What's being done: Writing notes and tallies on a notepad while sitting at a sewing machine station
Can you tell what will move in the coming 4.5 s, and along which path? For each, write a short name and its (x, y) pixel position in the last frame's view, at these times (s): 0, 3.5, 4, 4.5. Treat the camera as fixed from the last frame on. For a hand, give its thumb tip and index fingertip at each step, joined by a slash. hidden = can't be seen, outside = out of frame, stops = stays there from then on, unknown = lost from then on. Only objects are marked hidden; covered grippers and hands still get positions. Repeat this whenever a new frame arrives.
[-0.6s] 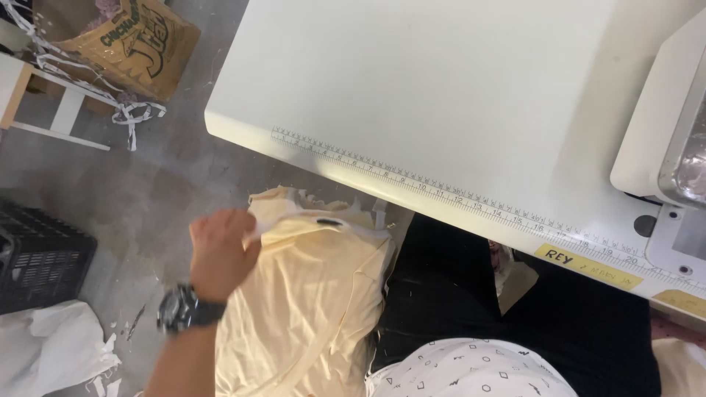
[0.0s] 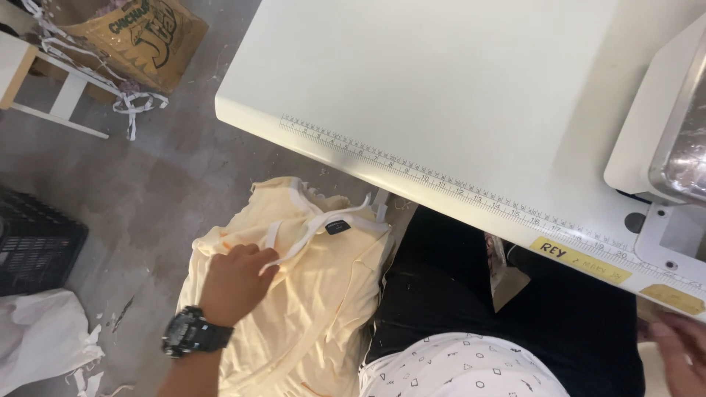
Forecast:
cream shirt with white neck trim: (303, 298) (677, 39) (689, 46) outside
right hand: (639, 324)/(646, 311) outside outside outside

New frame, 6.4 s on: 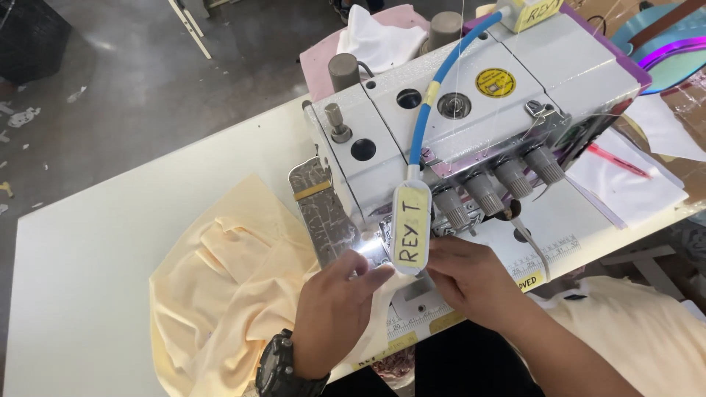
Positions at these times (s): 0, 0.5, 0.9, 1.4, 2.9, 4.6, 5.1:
cream shirt with white neck trim: (232, 292) (233, 288) (235, 296) (243, 304) (244, 292) (437, 358) outside
left hand: (374, 279)/(387, 269) (367, 268)/(381, 257) (364, 263)/(380, 254) (373, 302)/(355, 287) (404, 298)/(388, 271) outside/(368, 385) outside
right hand: (429, 266)/(411, 258) (430, 254)/(423, 259) (427, 247)/(435, 250) (425, 272)/(429, 245) (417, 317)/(417, 297) outside/(704, 359) unknown

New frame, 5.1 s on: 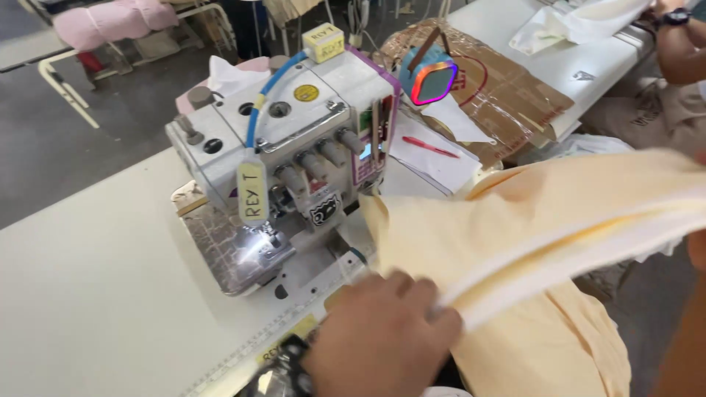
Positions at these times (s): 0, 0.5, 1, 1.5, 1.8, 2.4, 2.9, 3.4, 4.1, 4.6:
cream shirt with white neck trim: (529, 259) (618, 327) (478, 281) stops
lined paper sheet with red notes: hidden hidden (452, 181) (443, 183) (439, 172) (444, 192) (370, 257) (212, 381) (189, 349) (172, 358)
red pen: (430, 147) (430, 147) (430, 147) (448, 151) (451, 141) (503, 158) (478, 188) (340, 287) (212, 360) (216, 349)
white fabric scrap: (432, 158) (432, 158) (432, 158) (432, 158) (416, 140) (436, 170) stops
left hand: (435, 333)/(436, 324) (517, 248)/(517, 238) (458, 203)/(449, 181) (450, 209)/(434, 172) (448, 217)/(433, 179) (439, 224)/(440, 207) (317, 280)/(331, 290) (168, 350)/(144, 389) (117, 372)/(107, 364) outside

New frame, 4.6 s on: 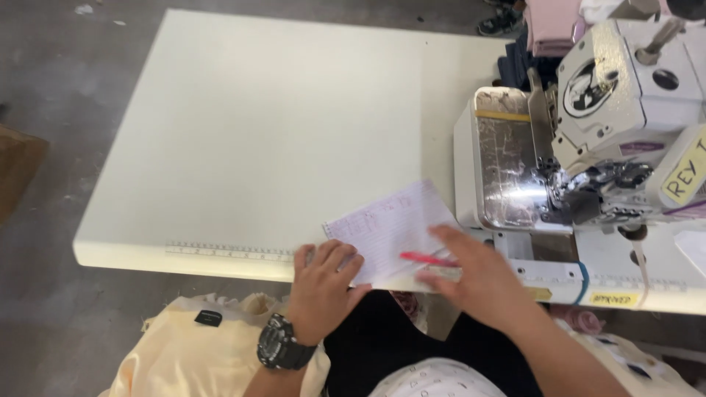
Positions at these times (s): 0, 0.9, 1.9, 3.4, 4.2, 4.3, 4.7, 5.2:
lined paper sheet with red notes: (392, 237) (365, 215) (362, 197) (374, 194) (374, 194) (374, 194) (357, 201) (356, 206)
red pen: (430, 260) (408, 190) (419, 291) (398, 291) (372, 268) (359, 260) (385, 252) (398, 248)
left hand: (371, 290)/(359, 266) (320, 201)/(310, 171) (352, 246)/(346, 212) (385, 168)/(369, 128) (330, 220)/(313, 195) (327, 221)/(311, 196) (326, 223)/(308, 199) (325, 226)/(306, 200)
right hand: (427, 279)/(438, 227) (421, 183)/(413, 181) (414, 273)/(415, 252) (383, 284)/(394, 249) (362, 246)/(367, 216) (350, 247)/(357, 212) (373, 251)/(386, 206) (387, 246)/(404, 204)

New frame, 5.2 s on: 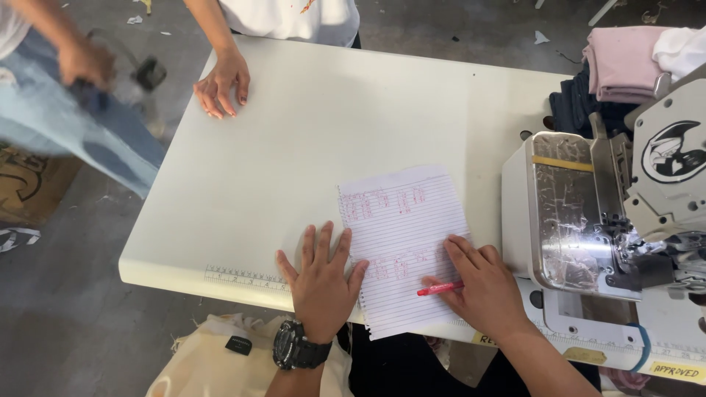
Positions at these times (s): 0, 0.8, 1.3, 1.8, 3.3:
lined paper sheet with red notes: (406, 249) (401, 250) (401, 249) (403, 251) (209, 187)
red pen: (441, 289) (438, 286) (475, 321) (478, 330) (456, 371)
left hand: (366, 260)/(348, 231) (391, 287)/(368, 241) (447, 352)/(422, 271) (409, 318)/(419, 277) (268, 250)/(271, 213)
right hand: (428, 285)/(448, 242) (430, 280)/(446, 244) (458, 297)/(464, 279) (464, 302)/(470, 285) (431, 343)/(434, 327)

